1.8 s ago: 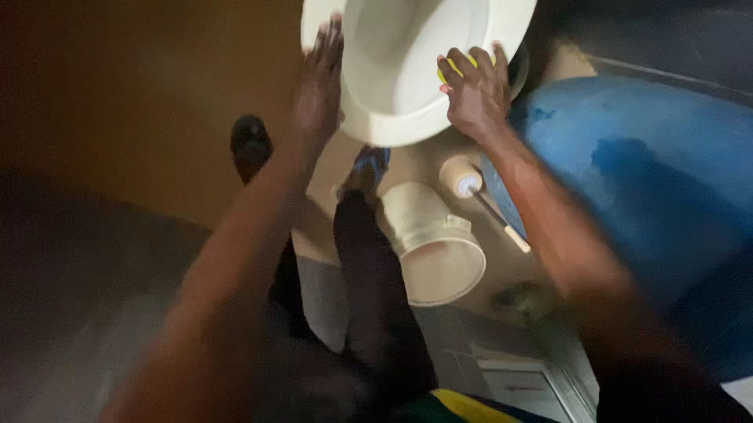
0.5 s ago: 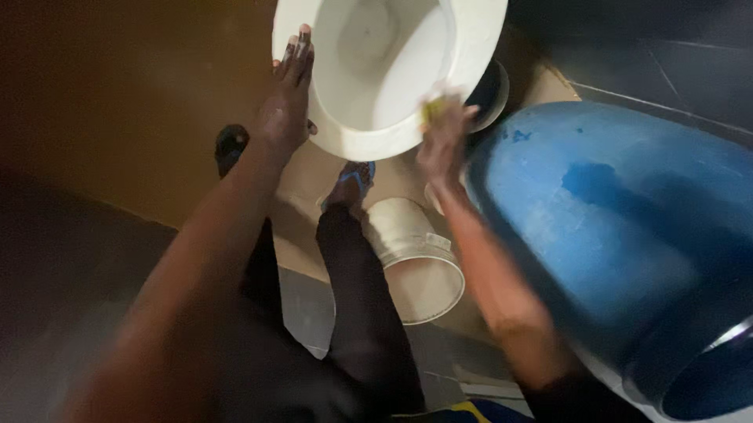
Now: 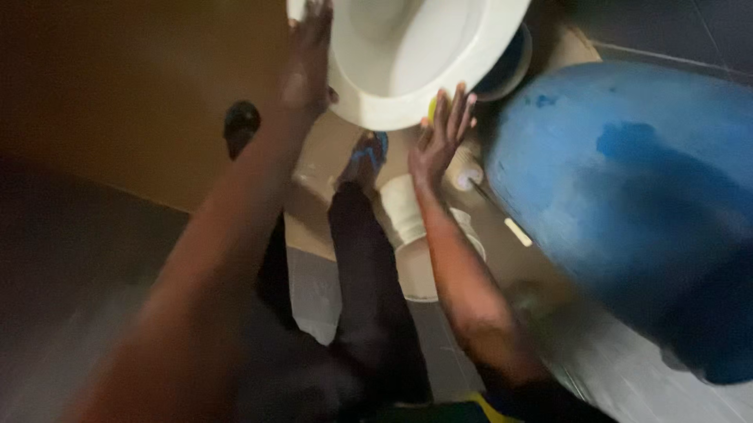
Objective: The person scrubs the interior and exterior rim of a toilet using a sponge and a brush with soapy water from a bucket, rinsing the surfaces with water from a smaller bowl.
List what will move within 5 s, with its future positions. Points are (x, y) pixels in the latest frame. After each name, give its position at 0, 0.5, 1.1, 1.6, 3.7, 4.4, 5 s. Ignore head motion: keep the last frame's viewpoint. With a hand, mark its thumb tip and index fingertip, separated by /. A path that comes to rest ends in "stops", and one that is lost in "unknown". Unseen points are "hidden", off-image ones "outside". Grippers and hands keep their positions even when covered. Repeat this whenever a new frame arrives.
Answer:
yellow scrub brush: (439, 110) (406, 88) outside outside outside (381, 63) (363, 100)
left hand: (340, 97)/(324, 9) (339, 74)/(332, 6) (312, 85)/(288, 18) (306, 59)/outside (332, 69)/(325, 3) (287, 82)/(276, 41) (355, 93)/(331, 4)
right hand: (416, 122)/(419, 97) (374, 96)/(385, 68) outside outside outside (352, 79)/(346, 51) (380, 108)/(380, 77)

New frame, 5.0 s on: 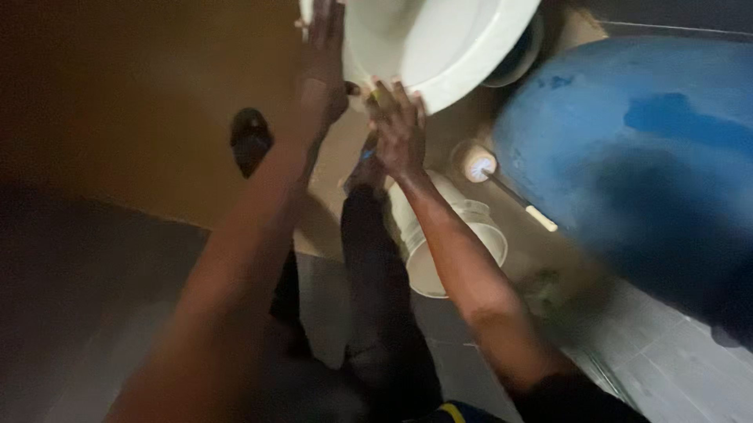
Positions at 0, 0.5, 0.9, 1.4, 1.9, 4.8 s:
yellow scrub brush: (382, 101) (474, 33) outside hidden hidden hidden
left hand: (375, 95)/(350, 6) (383, 103)/outside (390, 107)/outside (392, 103)/outside (393, 103)/outside (392, 97)/(376, 41)
right hand: (400, 108)/(399, 77) (465, 74)/(479, 44) outside outside outside unknown

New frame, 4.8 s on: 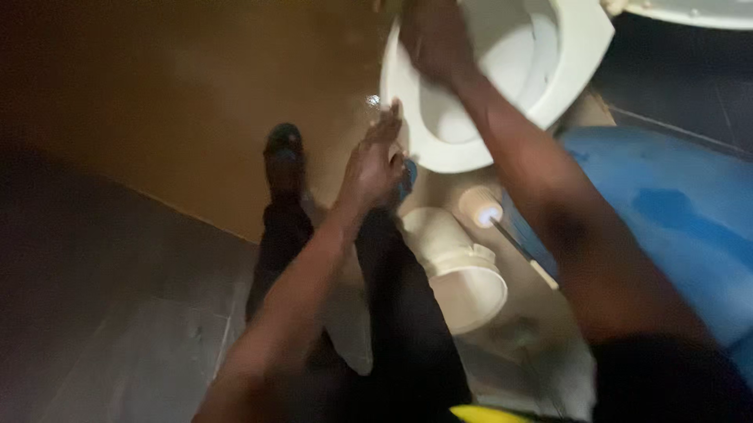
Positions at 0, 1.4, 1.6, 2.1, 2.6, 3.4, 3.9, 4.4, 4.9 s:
yellow scrub brush: hidden (456, 144) (430, 154) (492, 158) (555, 108) (557, 44) hidden hidden hidden
left hand: (407, 158)/(401, 109) (381, 143)/(380, 130) (393, 137)/(401, 106) (400, 157)/(406, 88) (402, 164)/(417, 86) (417, 160)/(433, 90) (423, 155)/(447, 96) (429, 157)/(446, 102) (421, 152)/(436, 91)

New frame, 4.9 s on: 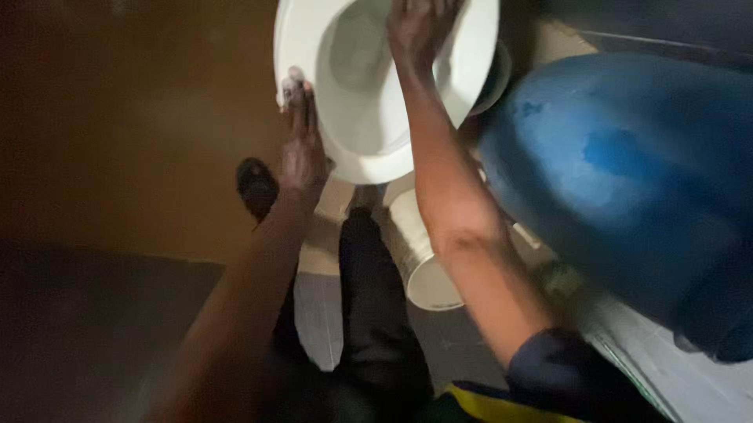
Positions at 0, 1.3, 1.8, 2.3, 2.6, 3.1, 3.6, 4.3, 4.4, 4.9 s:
yellow scrub brush: hidden (468, 97) (488, 66) (439, 103) (463, 91) (412, 144) (435, 128) (361, 129) (326, 117) (285, 50)
left hand: (335, 147)/(314, 87) (339, 144)/(312, 78) (339, 147)/(313, 69) (339, 129)/(307, 48) (340, 119)/(309, 53) (342, 142)/(309, 69) (347, 135)/(315, 78) (336, 136)/(308, 100) (317, 132)/(300, 110) (332, 151)/(308, 126)
right hand: outside (449, 87)/(475, 64) (451, 78)/(497, 54) (413, 107)/(462, 89) (431, 93)/(482, 88) (401, 146)/(421, 122) (404, 133)/(413, 109) (348, 135)/(354, 108) (317, 126)/(309, 103) (274, 78)/(253, 52)

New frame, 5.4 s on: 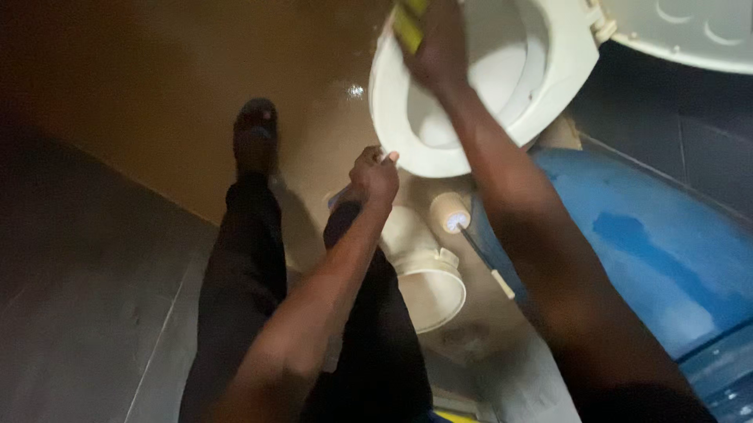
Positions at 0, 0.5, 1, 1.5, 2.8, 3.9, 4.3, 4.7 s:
yellow scrub brush: (409, 21) outside (460, 3) outside hidden (477, 186) (450, 154) (437, 143)
left hand: (397, 156)/(384, 153) (397, 150)/(379, 152) (391, 142)/(378, 155) (390, 134)/(379, 143) (480, 188)/(495, 175) (470, 81)/(489, 72) (375, 104)/(400, 62) (386, 95)/(409, 60)
right hand: (392, 41)/(404, 9) outside (451, 13)/outside outside (418, 166)/(436, 149) (471, 179)/(496, 166) (435, 142)/(453, 123) (443, 143)/(453, 125)

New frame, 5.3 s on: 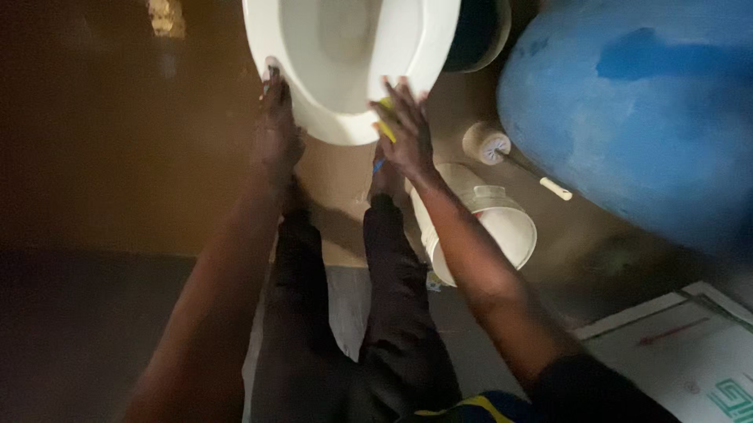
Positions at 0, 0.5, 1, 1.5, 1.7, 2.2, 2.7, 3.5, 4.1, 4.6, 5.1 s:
yellow scrub brush: (387, 119) (429, 169) (415, 192) (461, 172) (472, 157) (453, 166) (451, 162) (452, 164) (409, 149) (357, 193) (333, 208)
orange plastic bowl: (470, 217) (470, 217) (470, 217) (470, 217) (470, 217) (470, 217) (506, 135) (522, 145) (543, 189) (482, 235) (370, 216)
left hand: (304, 125)/(281, 76) (326, 121)/(286, 70) (419, 187)/(417, 181) (471, 175)/(459, 159) (475, 164)/(471, 153) (461, 174)/(453, 164) (457, 169)/(450, 163) (460, 171)/(450, 166) (424, 149)/(419, 146) (368, 171)/(364, 158) (319, 181)/(321, 168)
right hand: (384, 118)/(381, 95) (436, 167)/(453, 149) (436, 188)/(440, 173) (504, 176)/(499, 169) (494, 162)/(491, 161) (477, 162)/(479, 164) (472, 167)/(472, 168) (465, 168)/(469, 171) (480, 228)/(484, 237) (443, 203)/(449, 203) (386, 186)/(370, 182)

